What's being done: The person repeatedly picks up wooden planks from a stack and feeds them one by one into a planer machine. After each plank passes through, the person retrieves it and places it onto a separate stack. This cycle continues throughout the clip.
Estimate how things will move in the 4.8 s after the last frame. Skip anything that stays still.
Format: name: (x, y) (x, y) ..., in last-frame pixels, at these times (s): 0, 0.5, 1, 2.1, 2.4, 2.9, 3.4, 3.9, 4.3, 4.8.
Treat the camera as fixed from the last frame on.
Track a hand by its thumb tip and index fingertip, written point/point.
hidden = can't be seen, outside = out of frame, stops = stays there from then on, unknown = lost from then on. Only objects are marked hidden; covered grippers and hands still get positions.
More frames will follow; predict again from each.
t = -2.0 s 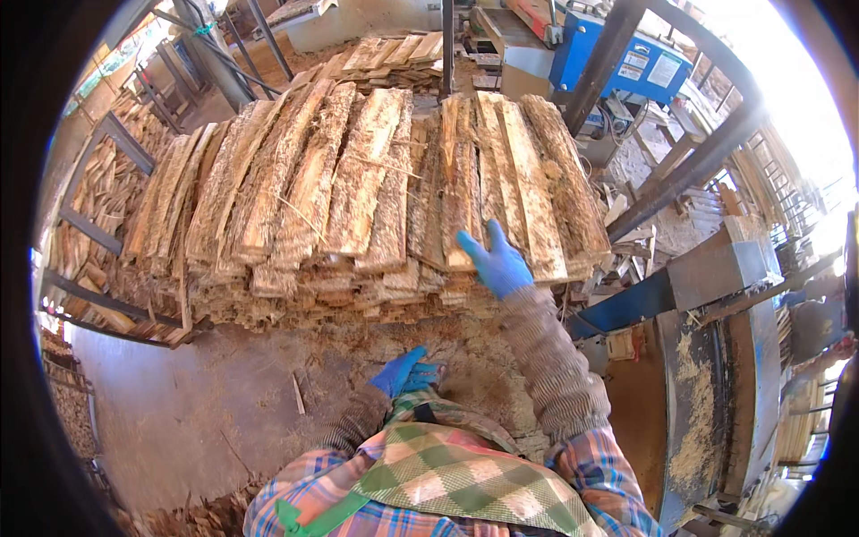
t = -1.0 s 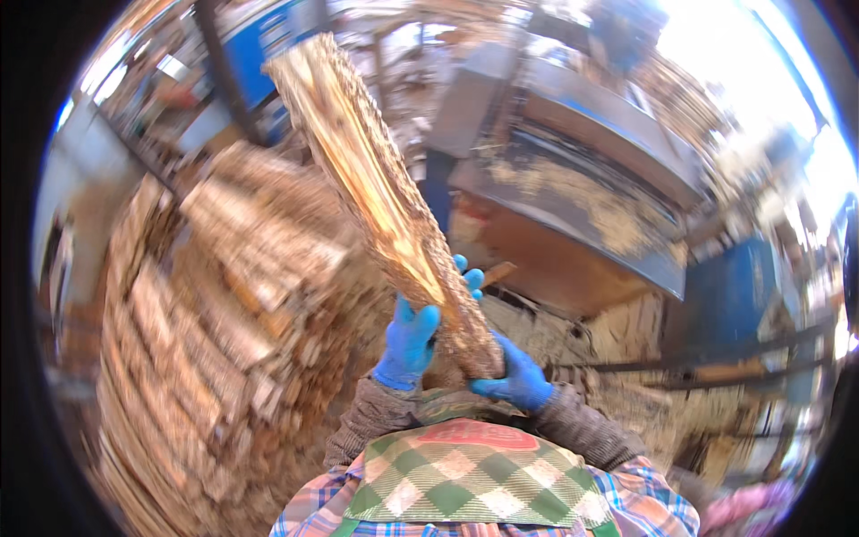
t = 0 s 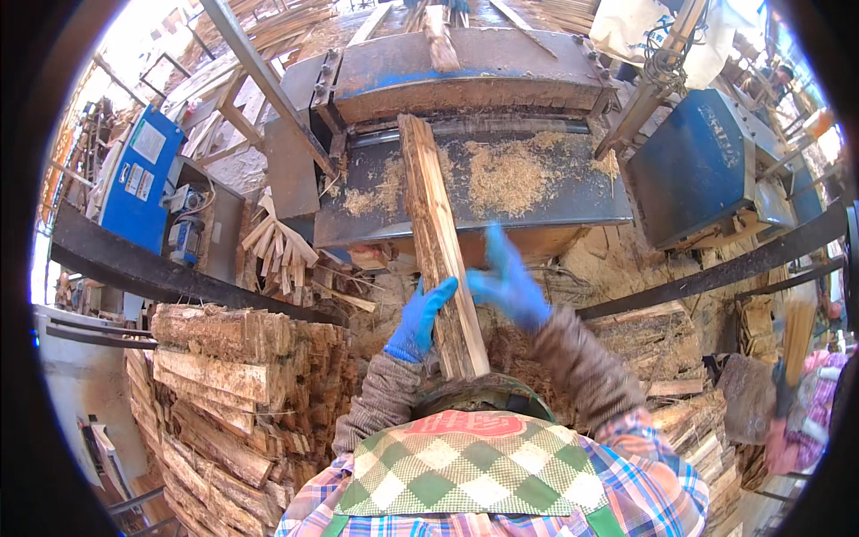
light wooden plank: (443, 242) (533, 238) (533, 209) hidden hidden hidden hidden hidden hidden hidden
pale grained wooden plank: hidden (456, 248) (458, 237) (505, 242) (555, 235) (551, 196) (542, 131) hidden hidden hidden
dark bark-covered plank: hidden hidden hidden (463, 238) (463, 247) (444, 230) (447, 76) stops
wide pale plank: (210, 367) (210, 367) (210, 367) (210, 367) (210, 367) (210, 367) (210, 367) (210, 367) (184, 358) (313, 362)
left hand: (447, 282)/(456, 277) (451, 271)/(467, 274) (447, 264)/(463, 270) (482, 271)/(483, 272) (476, 275)/(458, 267) (474, 294)/(463, 285) (459, 143)/(404, 123) (205, 421)/(213, 418) (210, 371)/(230, 350) (337, 378)/(347, 352)
right hand: (469, 273)/(492, 225) (547, 311)/(559, 292) (559, 264)/(569, 247) (527, 330)/(539, 304) (572, 314)/(578, 293) (576, 246)/(581, 228) (570, 162)/(579, 153) (274, 409)/(249, 384) (244, 376)/(212, 344) (428, 396)/(409, 347)

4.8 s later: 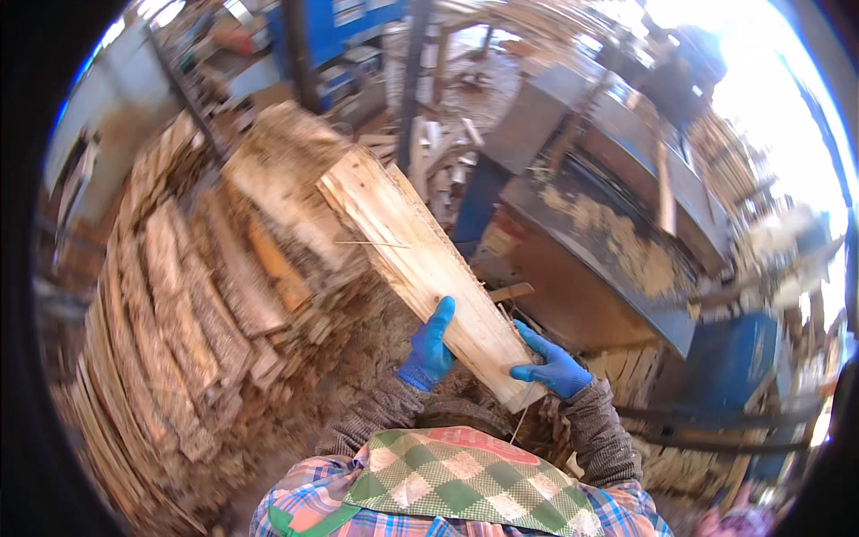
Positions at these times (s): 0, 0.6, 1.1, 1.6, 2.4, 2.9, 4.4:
wide pale plank: (427, 275) (568, 292) (598, 272) (611, 237) hidden hidden hidden
wide pale plank: hidden (551, 282) (556, 235) (542, 232) (585, 270) (584, 252) hidden
pale bark-edged plank: hidden hidden hidden hidden (546, 254) (533, 237) (631, 296)
left hand: (446, 304)/(459, 293) (542, 291)/(552, 302) (540, 219)/(561, 242) (519, 224)/(537, 247) (564, 242)/(542, 230) (533, 223)/(525, 202) (594, 370)/(607, 327)
right hand: (512, 375)/(513, 328) (569, 357)/(561, 354) (598, 321)/(594, 318) (628, 267)/(633, 266) (564, 324)/(585, 313) (576, 301)/(590, 291) (620, 339)/(622, 337)

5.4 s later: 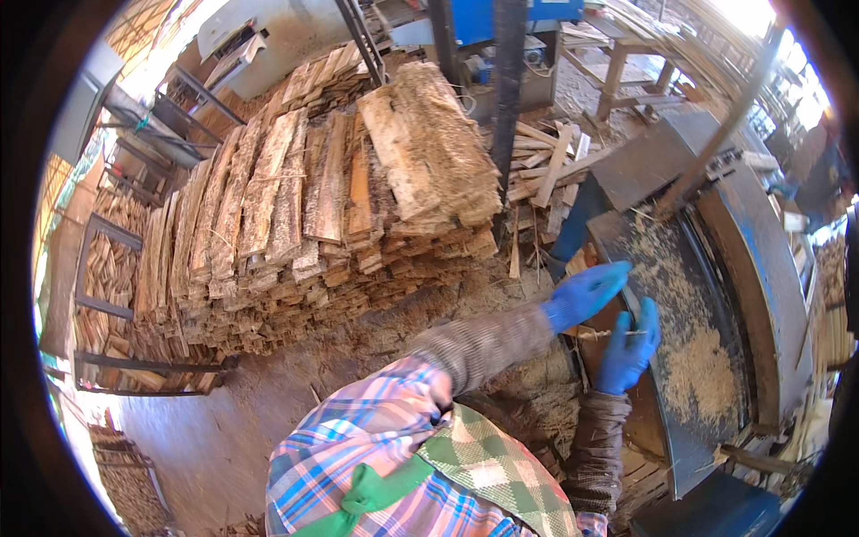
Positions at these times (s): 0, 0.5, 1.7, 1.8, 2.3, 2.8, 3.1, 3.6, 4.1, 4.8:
pale knotted plank: (393, 150) (380, 146) (644, 425) (652, 443) (679, 430) (724, 395) hidden hidden hidden hidden
sawdust-covered rough plank: (450, 141) (450, 141) (450, 141) (450, 141) (450, 141) (450, 141) (450, 141) (452, 131) (440, 159) (592, 298)
left hand: (620, 280)/(624, 264) (411, 284)/(432, 287) (619, 429)/(625, 415) (627, 449)/(640, 417) (585, 471)/(628, 446) (689, 419)/(705, 383) (638, 405)/(653, 373) (442, 191)/(457, 200) (428, 235)/(466, 244) (577, 316)/(617, 353)
right hand: (625, 315)/(645, 299) (445, 213)/(422, 187) (563, 475)/(590, 475) (581, 476)/(600, 474) (625, 474)/(640, 469) (710, 434)/(724, 437) (711, 427)/(720, 428) (506, 168)/(524, 167) (497, 217)/(499, 215) (557, 447)/(550, 411)

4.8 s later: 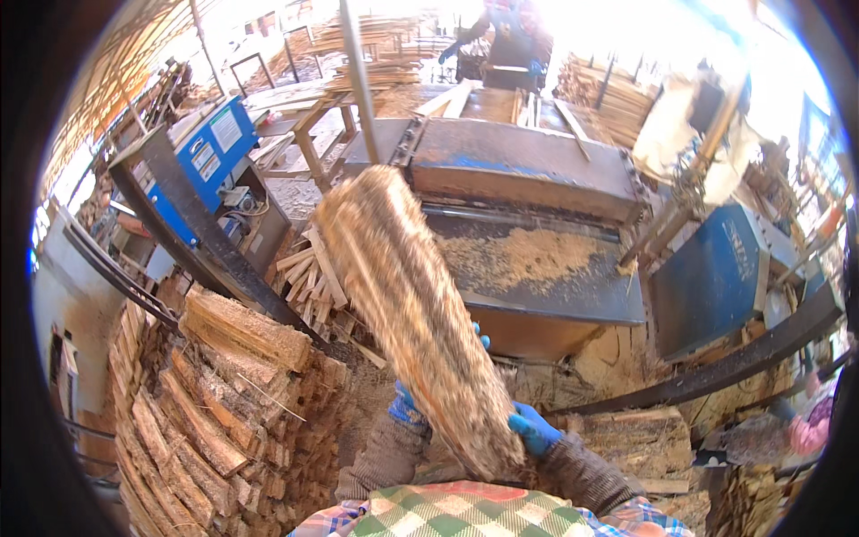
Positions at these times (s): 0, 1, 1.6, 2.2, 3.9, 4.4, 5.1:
brown bark-edged plank: hidden (581, 315) (582, 281) hidden hidden hidden hidden
sawdust-covered rough plank: (413, 322) (448, 315) (438, 306) (440, 305) (424, 304) (470, 300) (479, 230)
left hand: (413, 343)/(463, 330) (440, 338)/(466, 342) (437, 333)/(458, 338) (439, 328)/(463, 331) (379, 309)/(412, 309) (388, 304)/(419, 307) (384, 299)/(422, 308)
right hand: (509, 415)/(486, 405) (590, 374)/(576, 388) (598, 307)/(607, 303) (669, 278)/(668, 282) (496, 281)/(505, 273) (478, 354)/(499, 337) (511, 253)/(524, 251)

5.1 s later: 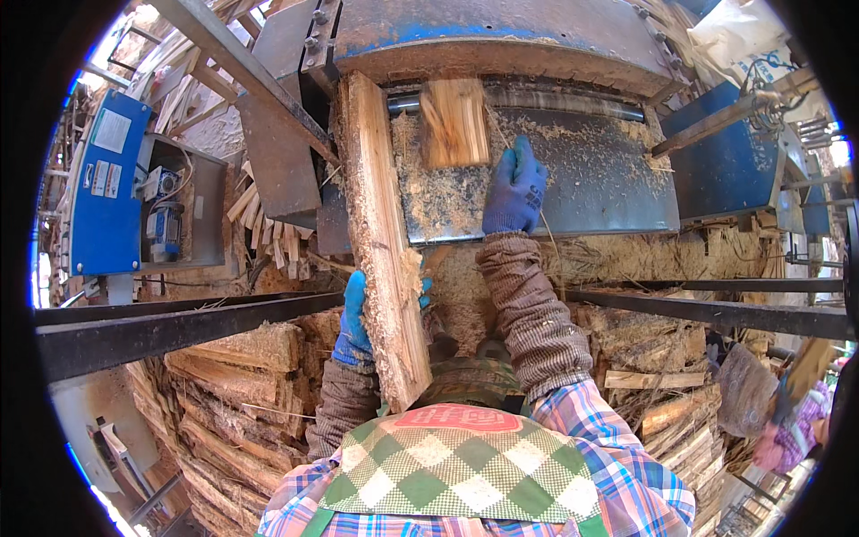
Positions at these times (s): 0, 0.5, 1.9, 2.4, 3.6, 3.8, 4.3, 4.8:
tan wooden plank: (381, 242) (439, 241) hidden hidden hidden hidden hidden hidden
pale sawdust-covered plank: hidden (404, 245) (395, 241) (466, 231) hidden hidden hidden hidden
dark-edged brown plank: hidden hidden hidden (394, 242) (552, 247) (593, 227) (581, 176) hidden
left hand: (351, 271)/(403, 254) (402, 265)/(381, 236) (384, 259)/(404, 242) (384, 260)/(361, 234) (542, 296)/(516, 250) (589, 349)/(569, 286) (584, 252)/(571, 235) (437, 365)/(430, 351)
right hand: (509, 152)/(523, 143) (450, 348)/(477, 289) (469, 229)/(472, 195) (496, 295)/(508, 263) (563, 321)/(578, 290) (610, 292)/(617, 266) (613, 195)/(619, 175) (409, 293)/(397, 256)

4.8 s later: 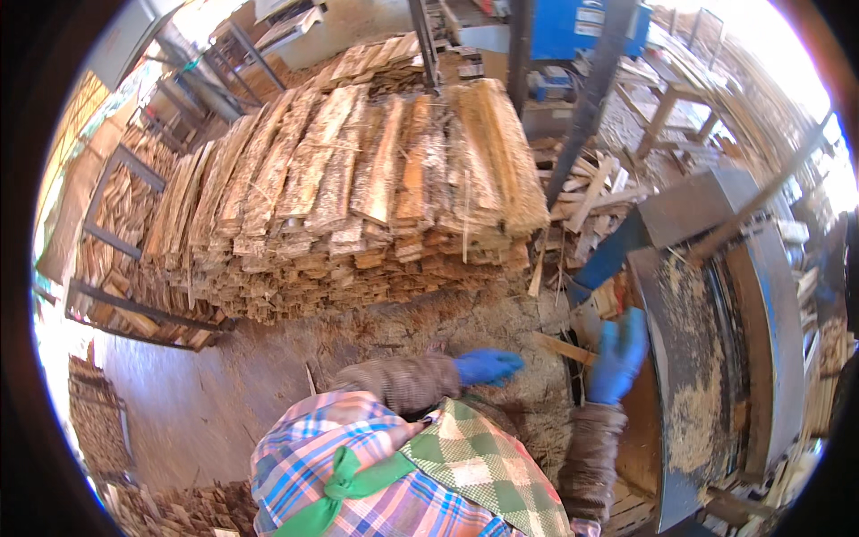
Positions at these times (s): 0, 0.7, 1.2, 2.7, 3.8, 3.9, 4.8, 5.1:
narrow tan plank: (381, 161) (400, 139) (499, 239) (701, 448) hidden hidden hidden hidden
narrow orange-brown plank: hidden hidden hidden (645, 363) (661, 459) (668, 462) (722, 437) hidden
left hand: (526, 366)/(526, 358) (406, 283)/(425, 284) (495, 279)/(528, 298) (645, 373)/(652, 342) (606, 474)/(625, 447) (585, 489)/(619, 460) (663, 450)/(683, 428) (665, 453)/(684, 432)
right hand: (616, 334)/(641, 319) (397, 204)/(405, 175) (483, 385)/(510, 351) (669, 473)/(681, 476) (619, 486)/(637, 490) (628, 489)/(643, 490) (698, 465)/(704, 472) (708, 462)/(711, 462)

